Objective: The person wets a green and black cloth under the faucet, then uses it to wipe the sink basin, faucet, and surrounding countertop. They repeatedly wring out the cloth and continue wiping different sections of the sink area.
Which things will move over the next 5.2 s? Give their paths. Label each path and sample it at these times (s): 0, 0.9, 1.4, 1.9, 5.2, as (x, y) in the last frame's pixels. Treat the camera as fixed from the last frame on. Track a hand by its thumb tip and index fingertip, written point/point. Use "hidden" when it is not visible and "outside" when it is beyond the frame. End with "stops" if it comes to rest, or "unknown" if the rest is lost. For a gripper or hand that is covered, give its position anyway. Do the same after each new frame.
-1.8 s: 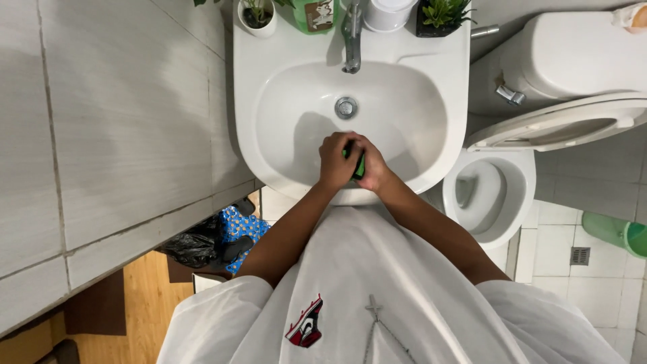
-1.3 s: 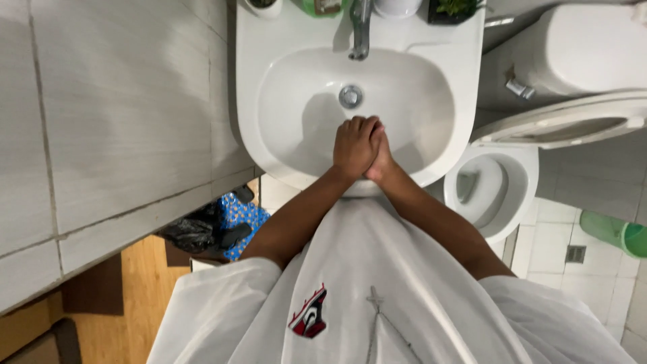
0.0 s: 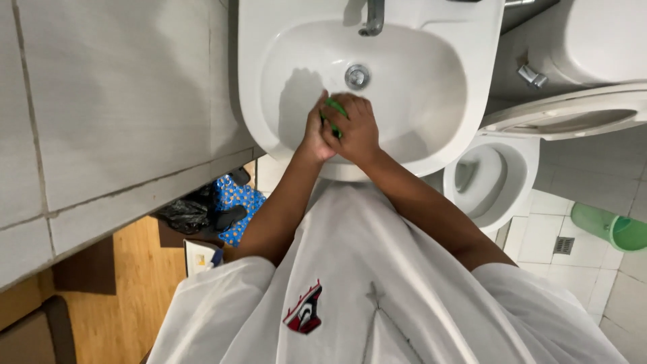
green and black cloth: (335, 115) (345, 96) (352, 94) (349, 98) (297, 110)
left hand: (324, 85)/(348, 95) (329, 67)/(330, 75) (344, 88)/(363, 83) (351, 85)/(354, 94) (305, 122)/(289, 93)
right hand: (324, 119)/(318, 101) (331, 81)/(342, 88) (360, 54)/(331, 79) (357, 80)/(350, 93) outside

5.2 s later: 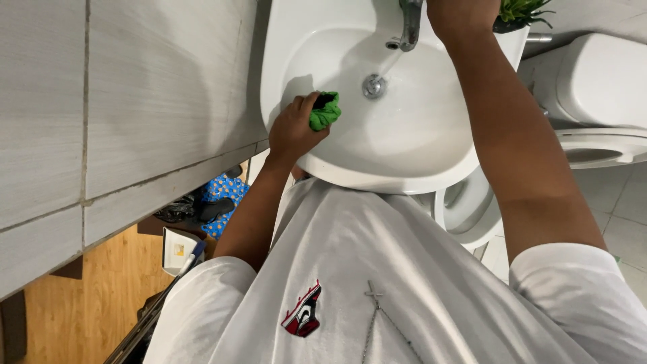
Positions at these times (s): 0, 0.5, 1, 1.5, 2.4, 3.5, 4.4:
green and black cloth: (323, 110) (324, 112) (324, 110) (386, 143) (379, 166) (315, 147) (323, 135)
left hand: (330, 124)/(318, 93) (331, 125)/(319, 94) (330, 122)/(317, 93) (383, 162)/(382, 131) (365, 136)/(367, 126) (306, 155)/(305, 144) (322, 138)/(316, 126)

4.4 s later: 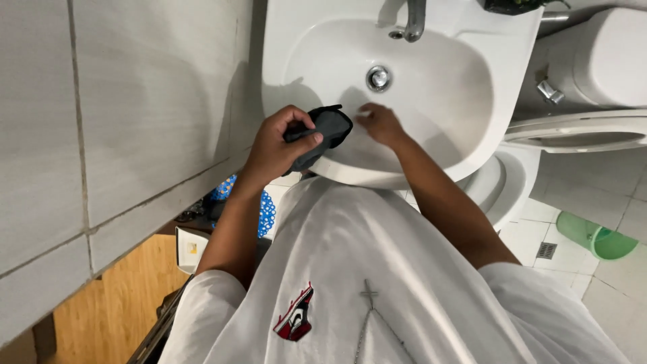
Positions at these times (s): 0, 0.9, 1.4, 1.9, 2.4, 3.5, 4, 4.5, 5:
green and black cloth: (321, 133) (405, 147) (402, 162) (447, 105) (431, 110) (398, 117) (414, 115) (395, 128) (390, 163)
left hand: (321, 137)/(314, 124) (353, 145)/(364, 136) (346, 152)/(348, 125) (358, 86)/(361, 59) (399, 147)/(403, 115) (316, 68)/(303, 73) (316, 78)/(299, 88) (394, 154)/(380, 117) (374, 157)/(370, 138)
right hand: (362, 117)/(365, 106) (453, 142)/(446, 132) (447, 162)/(446, 166) (552, 111)/(541, 96) (505, 116)/(475, 68) (501, 123)/(489, 130) (541, 130)/(526, 146) (396, 156)/(414, 132) (403, 167)/(445, 128)

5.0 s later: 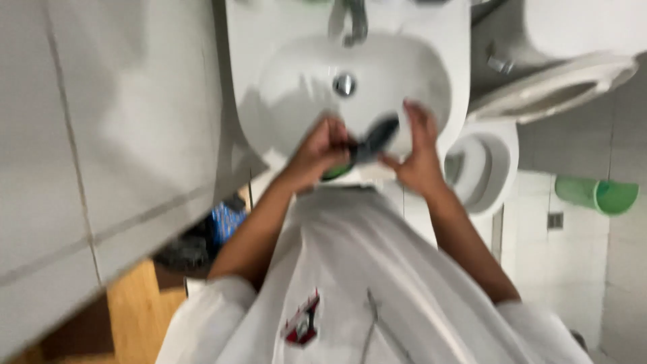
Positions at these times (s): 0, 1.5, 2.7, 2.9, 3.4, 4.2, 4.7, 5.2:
green and black cloth: (364, 147) (419, 195) (394, 155) (402, 155) (449, 107) (449, 52) (454, 30) (458, 43)
left hand: (348, 145)/(340, 128) (402, 216)/(419, 159) (382, 151)/(381, 135) (379, 150)/(378, 135) (351, 111)/(340, 121) (339, 82)/(331, 91) (290, 141)/(286, 133) (283, 141)/(286, 134)
right hand: (379, 151)/(404, 104) (422, 205)/(427, 198) (382, 151)/(411, 138) (377, 160)/(402, 142) (432, 116)/(474, 78) (432, 54)/(476, 17) outside (451, 33)/(484, 3)

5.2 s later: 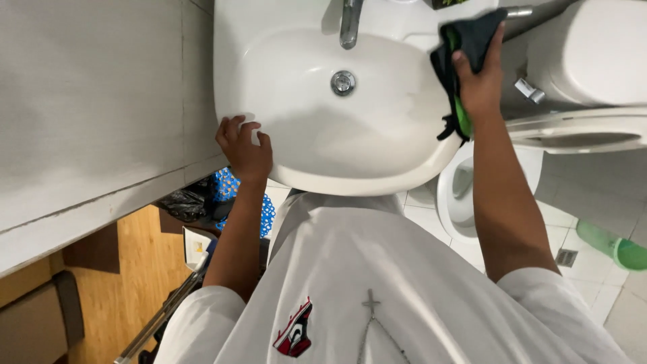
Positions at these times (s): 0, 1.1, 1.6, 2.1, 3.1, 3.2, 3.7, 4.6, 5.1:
green and black cloth: (464, 63) (414, 166) (414, 169) (417, 164) (460, 56) (462, 50) (454, 58) (321, 186) (242, 132)
left hand: (255, 134)/(258, 128) (423, 64)/(419, 25) unknown
right hand: (459, 50)/(504, 22) (392, 168)/(428, 155) (396, 169)/(433, 153) (400, 170)/(433, 151) (486, 35)/(497, 14) (492, 23)/outside (475, 46)/(483, 18) (279, 187)/(288, 164) (208, 117)/(224, 86)

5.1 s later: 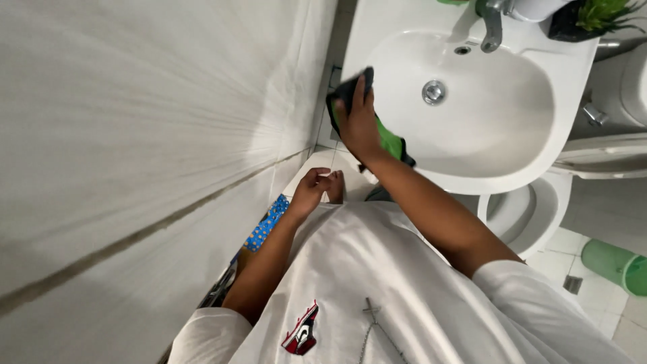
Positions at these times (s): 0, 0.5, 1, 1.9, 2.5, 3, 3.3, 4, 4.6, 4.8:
green and black cloth: (366, 123) (371, 72) (383, 144) (419, 166) (417, 165) (421, 174) (433, 171) (437, 175) (424, 174) (430, 173)
left hand: (330, 176)/(327, 170) (311, 198)/(308, 192) (334, 156)/(323, 143) (386, 141)/(389, 134) (398, 183)/(411, 157) (401, 154)/(411, 150) (420, 154)/(431, 150) (419, 152)/(421, 150) (415, 156)/(393, 140) (422, 165)/(407, 147)
right hand: (337, 105)/(358, 77) (387, 32)/(409, 52) (343, 168)/(344, 122) (427, 198)/(440, 162) (435, 194)/(430, 162) (439, 168)/(434, 166) (452, 168)/(450, 151) (442, 166)/(438, 159) (451, 169)/(446, 157) (470, 174)/(469, 165)

